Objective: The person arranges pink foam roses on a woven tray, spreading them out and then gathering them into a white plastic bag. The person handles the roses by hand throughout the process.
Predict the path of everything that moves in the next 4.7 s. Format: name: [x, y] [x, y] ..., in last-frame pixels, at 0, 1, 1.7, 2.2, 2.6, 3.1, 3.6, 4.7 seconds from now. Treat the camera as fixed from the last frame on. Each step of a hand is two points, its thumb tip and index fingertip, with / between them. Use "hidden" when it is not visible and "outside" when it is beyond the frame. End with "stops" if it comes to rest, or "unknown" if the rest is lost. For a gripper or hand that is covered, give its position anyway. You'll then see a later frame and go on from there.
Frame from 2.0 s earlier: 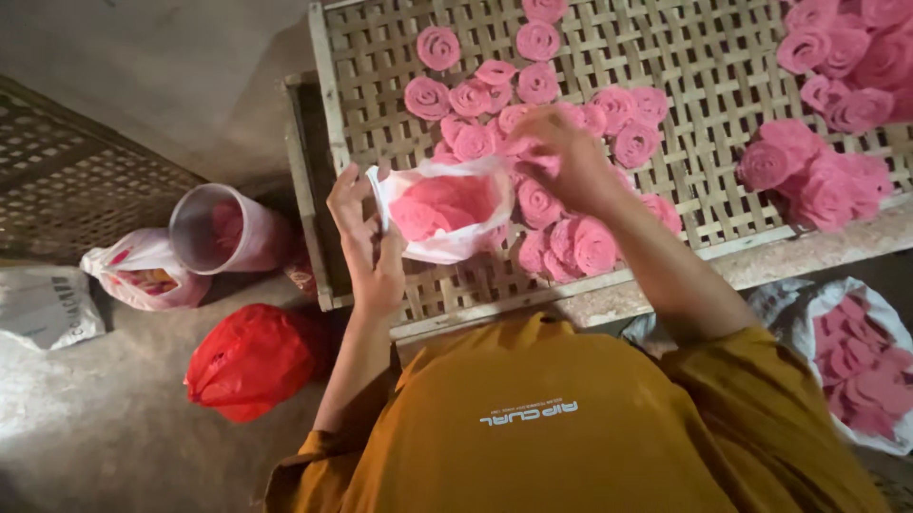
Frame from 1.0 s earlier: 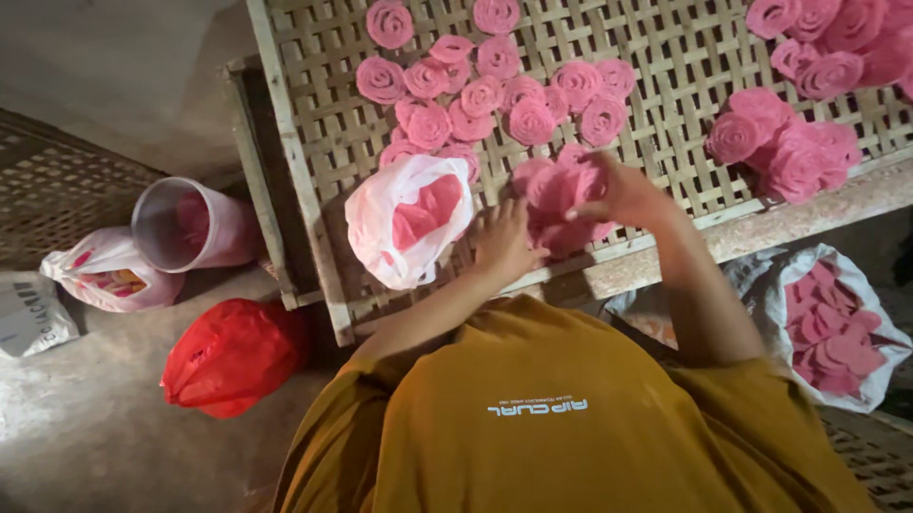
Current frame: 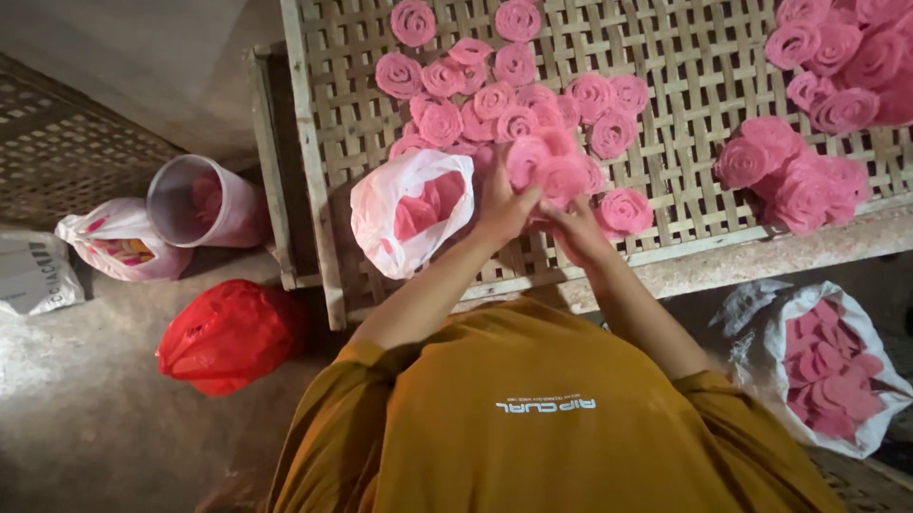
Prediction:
white plastic bag: [412, 211] [400, 205] [394, 203] [422, 199] [407, 195] [400, 190] [408, 190] [390, 192]
bunch of pink foam roses: [546, 168] [411, 194] [388, 188] hidden hidden hidden hidden hidden
bunch of pink foam roses: [606, 108] [606, 108] [606, 108] [606, 108] [598, 110] [608, 108] [569, 122] [368, 183]
left hand: [537, 179]/[510, 143] [359, 217]/[321, 172] [345, 208]/[306, 153] [359, 214]/[300, 148] [361, 210]/[300, 146] [363, 205]/[305, 139] [364, 205]/[309, 140] [332, 203]/[282, 142]
right hand: [544, 205]/[545, 178] [429, 216]/[397, 153] [411, 195]/[398, 160] [482, 187]/[477, 160] [516, 143]/[530, 91] [601, 113]/[636, 84] [557, 123]/[580, 86] [390, 232]/[358, 136]

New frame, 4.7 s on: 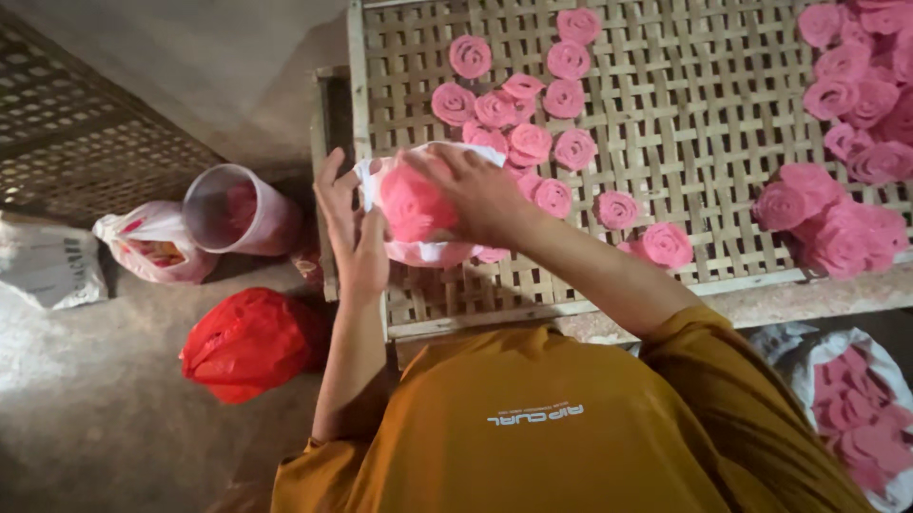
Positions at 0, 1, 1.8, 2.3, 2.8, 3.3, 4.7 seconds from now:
white plastic bag: [428, 208] [417, 199] [430, 210] [437, 206] [459, 201] [571, 195] [569, 184]
bunch of pink foam roses: [544, 192] [516, 198] [441, 166] [432, 170] hidden hidden hidden
small bunch of pink foam roses: [659, 247] [659, 247] [659, 247] [659, 247] [659, 247] [659, 247] [617, 253]
left hand: [379, 216]/[339, 155] [371, 219]/[331, 160] [393, 208]/[362, 147] [389, 207]/[351, 145] [413, 195]/[396, 138] [516, 172]/[498, 96] [519, 183]/[504, 114]
right hand: [429, 248]/[408, 154] [542, 161]/[524, 173] [458, 175]/[463, 136] [462, 194]/[468, 148] [511, 206]/[527, 190] [632, 178]/[647, 154] [615, 273]/[619, 222]

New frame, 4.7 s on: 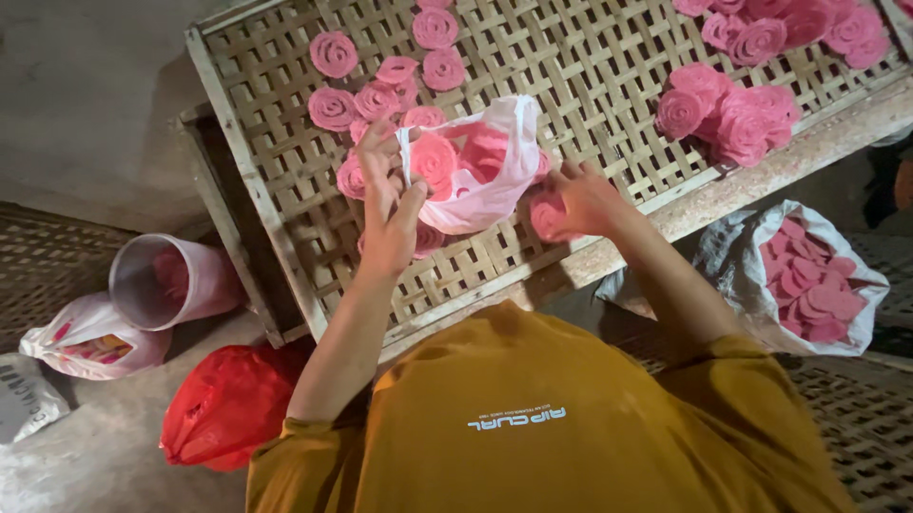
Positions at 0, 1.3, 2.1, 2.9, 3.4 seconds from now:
small bunch of pink foam roses: [552, 214] [461, 165] hidden hidden hidden
left hand: [421, 183]/[382, 117] [436, 186]/[402, 109] [425, 179]/[396, 108] [425, 157]/[396, 98] [411, 143]/[381, 87]
right hand: [556, 234]/[545, 183] [482, 169]/[469, 133] [558, 124]/[557, 111] [524, 141]/[501, 133] [528, 129]/[499, 127]

